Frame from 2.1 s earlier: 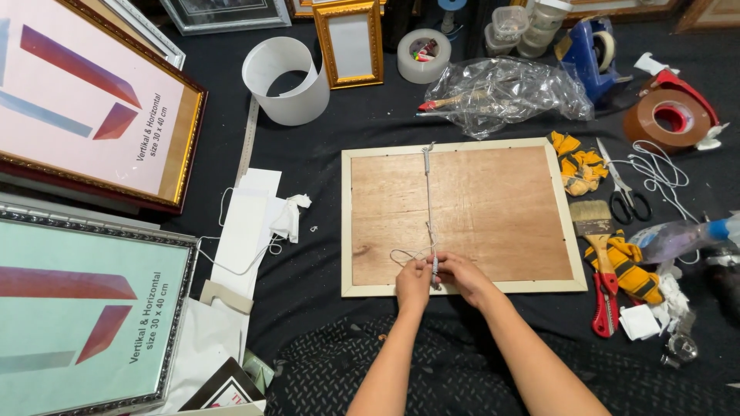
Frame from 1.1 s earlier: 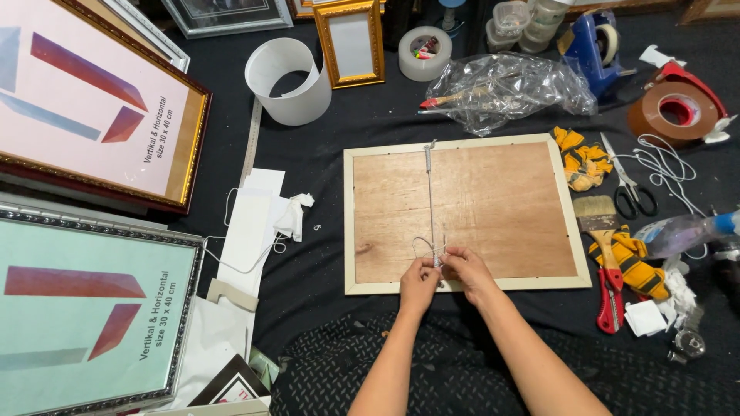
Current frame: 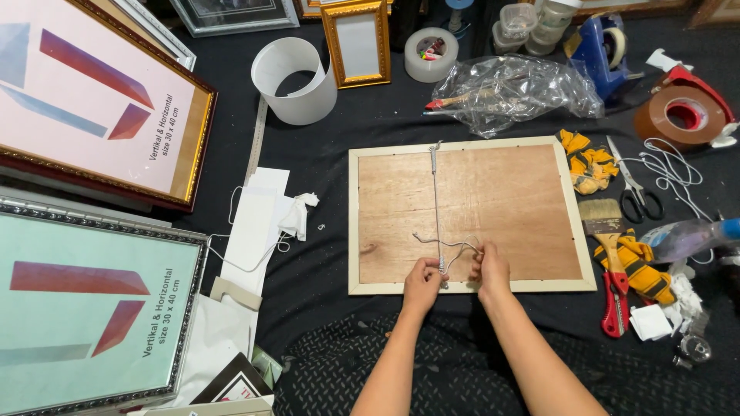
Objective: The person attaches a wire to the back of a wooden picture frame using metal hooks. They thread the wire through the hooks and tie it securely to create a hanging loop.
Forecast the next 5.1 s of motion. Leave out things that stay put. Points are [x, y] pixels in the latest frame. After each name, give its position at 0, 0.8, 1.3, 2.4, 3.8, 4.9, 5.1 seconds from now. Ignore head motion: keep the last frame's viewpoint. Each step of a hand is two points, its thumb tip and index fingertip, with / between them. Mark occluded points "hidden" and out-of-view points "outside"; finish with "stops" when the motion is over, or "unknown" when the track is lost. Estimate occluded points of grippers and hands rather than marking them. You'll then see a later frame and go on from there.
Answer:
gray-white hanging cord: [441, 240] [437, 214] [438, 234] [441, 244] [439, 237] [436, 237] [438, 230]
right hand: [484, 239]/[475, 246] [422, 230]/[420, 220] [444, 259]/[436, 255] [484, 234]/[487, 225] [443, 260]/[436, 251] [457, 249]/[455, 241] [464, 233]/[466, 223]

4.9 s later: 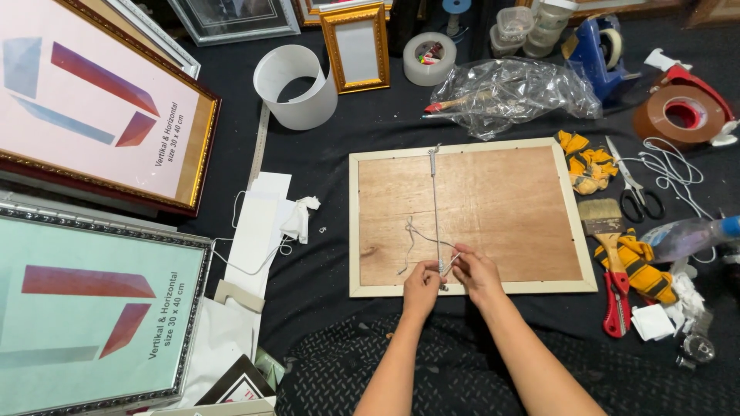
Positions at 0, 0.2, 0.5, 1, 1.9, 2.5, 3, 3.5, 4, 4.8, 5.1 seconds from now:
gray-white hanging cord: [438, 240] [440, 233] [436, 209] [437, 239] [436, 237] [437, 231] [435, 215] [435, 236] stops
right hand: [459, 253]/[458, 244] [466, 236]/[468, 227] [428, 233]/[421, 216] [440, 264]/[435, 255] [443, 262]/[437, 248] [447, 230]/[448, 215] [410, 255]/[390, 238] [447, 251]/[441, 243] [438, 255]/[431, 259] [471, 247]/[472, 237] [478, 226]/[480, 213]

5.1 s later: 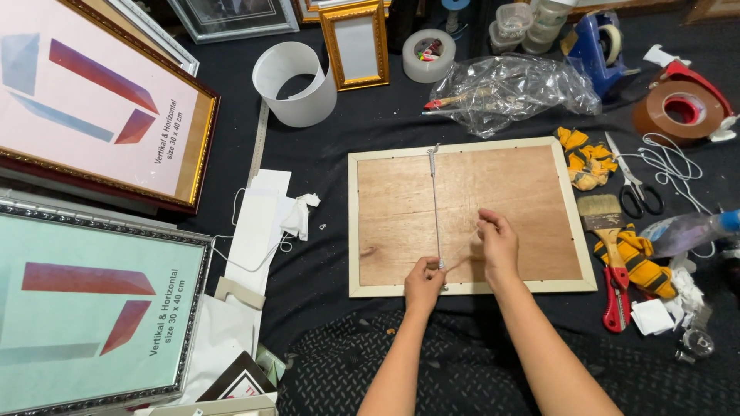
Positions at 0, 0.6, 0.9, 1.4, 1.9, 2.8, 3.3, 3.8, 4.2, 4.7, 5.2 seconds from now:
gray-white hanging cord: [438, 237] [437, 226] [436, 236] [435, 236] [434, 233] [434, 228] [416, 232] [436, 237] stops
right hand: [480, 223]/[482, 210] [443, 242]/[437, 232] [445, 254]/[437, 248] [434, 259]/[427, 258] [446, 256]/[439, 241] [486, 224]/[490, 213] [416, 223]/[406, 201] [439, 260]/[432, 251] [438, 264]/[426, 255] [460, 242]/[462, 234] [480, 209]/[480, 195]

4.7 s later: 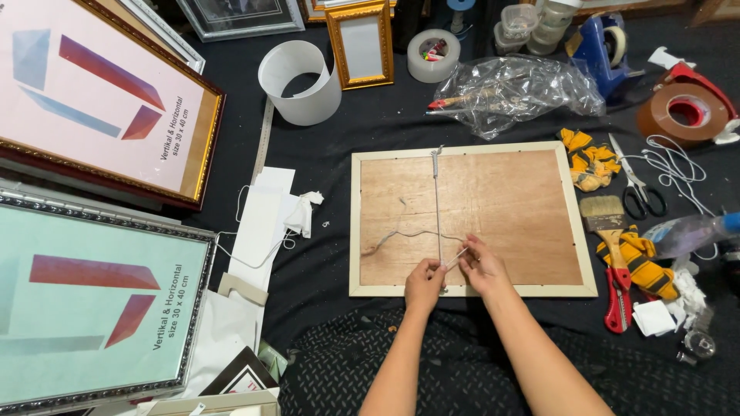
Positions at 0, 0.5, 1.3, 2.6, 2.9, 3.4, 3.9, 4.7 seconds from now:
gray-white hanging cord: [439, 236] [440, 238] [441, 237] [444, 225] [441, 240] [418, 234] [434, 237] [437, 238]
right hand: [467, 241]/[468, 233] [488, 208]/[488, 194] [443, 253]/[435, 246] [502, 232]/[491, 222] [488, 217]/[494, 201] [434, 233]/[429, 220] [437, 247]/[433, 256] [435, 246]/[435, 251]

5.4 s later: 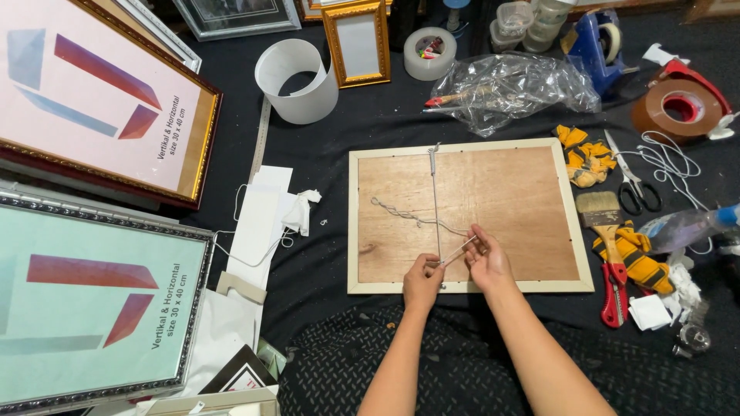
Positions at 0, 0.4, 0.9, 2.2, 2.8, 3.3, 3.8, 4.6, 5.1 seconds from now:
gray-white hanging cord: [437, 225] [439, 221] [436, 201] [435, 235] [436, 238] [434, 192] [435, 235] stops
right hand: [478, 230]/[473, 225] [497, 214]/[499, 204] [404, 231]/[397, 212] [459, 232]/[453, 228] [512, 215]/[520, 199] [413, 226]/[396, 221] [442, 254]/[435, 249] [439, 265]/[427, 257] [450, 245]/[452, 236]

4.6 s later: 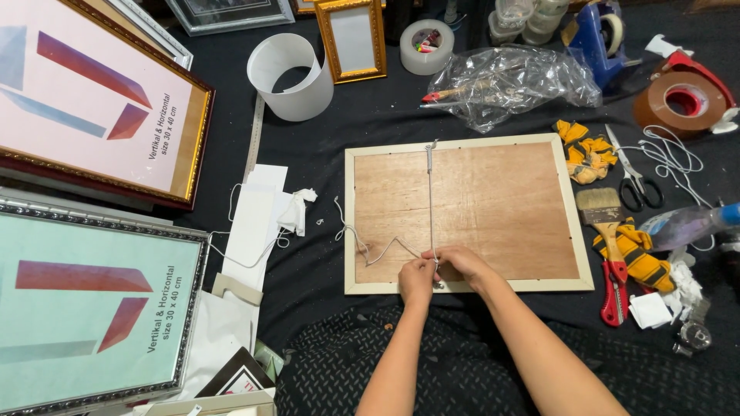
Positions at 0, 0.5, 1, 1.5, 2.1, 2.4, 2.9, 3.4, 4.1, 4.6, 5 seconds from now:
gray-white hanging cord: [431, 235] [432, 232] [440, 230] [435, 193] [435, 234] [434, 233] [438, 238] [432, 248] [380, 246] [410, 251] [412, 245]
left hand: [433, 263]/[438, 272] [437, 268]/[437, 262] [443, 268]/[442, 265] [443, 267]/[442, 264] [439, 267]/[439, 265] [437, 265]/[437, 265] [432, 270]/[432, 265] [432, 273]/[432, 270] [363, 248]/[372, 244] [417, 284]/[423, 266] [398, 257]/[409, 254]
right hand: [437, 263]/[425, 255] [448, 242]/[450, 232] [492, 199]/[500, 192] [387, 222]/[377, 213] [441, 234]/[434, 250] [435, 240]/[430, 253] [473, 233]/[476, 225] [534, 219]/[547, 206] [412, 314]/[415, 309] [450, 249]/[439, 248] [456, 241]/[461, 217]

